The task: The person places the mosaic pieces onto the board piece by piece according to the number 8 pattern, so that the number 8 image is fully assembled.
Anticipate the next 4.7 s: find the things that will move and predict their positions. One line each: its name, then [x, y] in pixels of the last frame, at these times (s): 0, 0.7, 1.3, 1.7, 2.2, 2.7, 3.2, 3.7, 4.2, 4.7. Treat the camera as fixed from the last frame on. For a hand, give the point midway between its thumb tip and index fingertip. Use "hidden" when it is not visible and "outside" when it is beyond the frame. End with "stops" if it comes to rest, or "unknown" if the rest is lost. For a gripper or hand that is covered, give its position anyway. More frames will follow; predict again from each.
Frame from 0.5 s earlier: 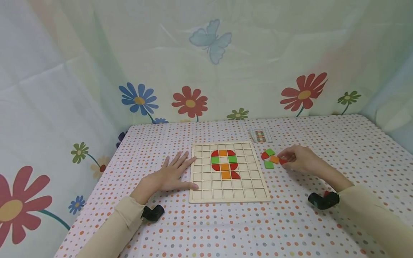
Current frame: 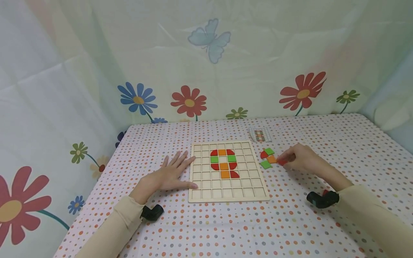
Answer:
red quarter-circle mosaic piece: [281, 161] [263, 163] [226, 170] [215, 174] stops
right hand: [292, 163] [270, 166] [234, 169] [224, 173] [223, 174] [223, 174] [224, 175] [233, 178] [270, 157] [275, 153]

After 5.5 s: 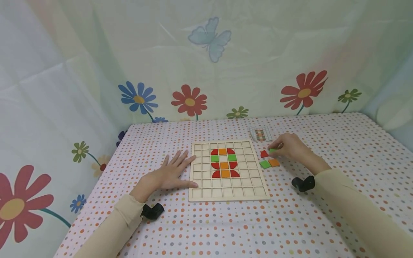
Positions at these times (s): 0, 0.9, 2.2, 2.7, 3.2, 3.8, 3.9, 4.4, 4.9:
green square mosaic piece: [272, 150] [222, 174] [216, 183] stops
right hand: [278, 153] [229, 174] [223, 181] [223, 182] [230, 185] [270, 169] [271, 168] stops

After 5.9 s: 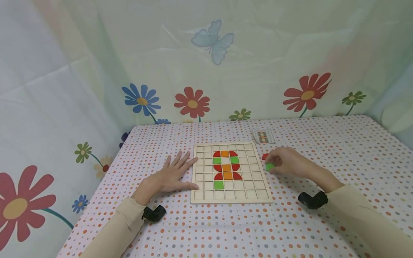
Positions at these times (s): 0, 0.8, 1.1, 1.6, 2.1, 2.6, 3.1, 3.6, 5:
green square mosaic piece: [269, 167] [246, 175] [237, 184] stops
orange square mosaic piece: [279, 166] [279, 166] [279, 166] [279, 166] [279, 166] [279, 166] [279, 166] [282, 170] [230, 190]
right hand: [277, 169] [252, 178] [243, 184] [244, 184] [244, 186] [250, 185] [301, 174] [289, 172] [239, 189]

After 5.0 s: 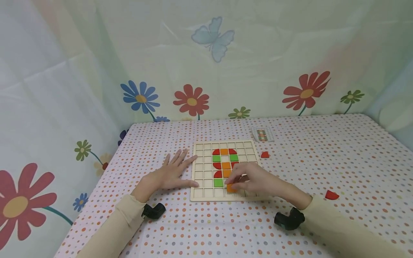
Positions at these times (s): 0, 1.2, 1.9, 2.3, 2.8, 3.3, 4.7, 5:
red quarter-circle mosaic piece: [265, 155] [265, 155] [265, 155] [264, 155] [269, 160] [269, 162] [239, 190] [239, 191]
right hand: [239, 187] [235, 192] [254, 173] [271, 158] [276, 162] [276, 165] [246, 191] [246, 192]

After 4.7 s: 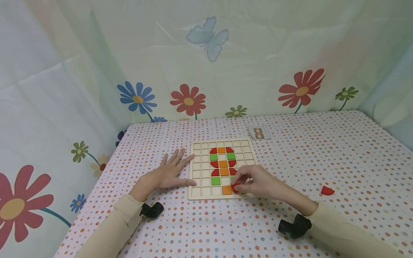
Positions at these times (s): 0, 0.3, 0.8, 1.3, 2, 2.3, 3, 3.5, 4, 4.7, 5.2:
red quarter-circle mosaic piece: [327, 191] [327, 191] [327, 191] [326, 189] [324, 188] [321, 188] [320, 189] [285, 184] [226, 184] [217, 188] [217, 190]
right hand: [243, 189] [243, 189] [241, 190] [265, 185] [330, 191] [331, 191] [326, 191] [289, 187] [234, 186] [223, 187] [222, 189]

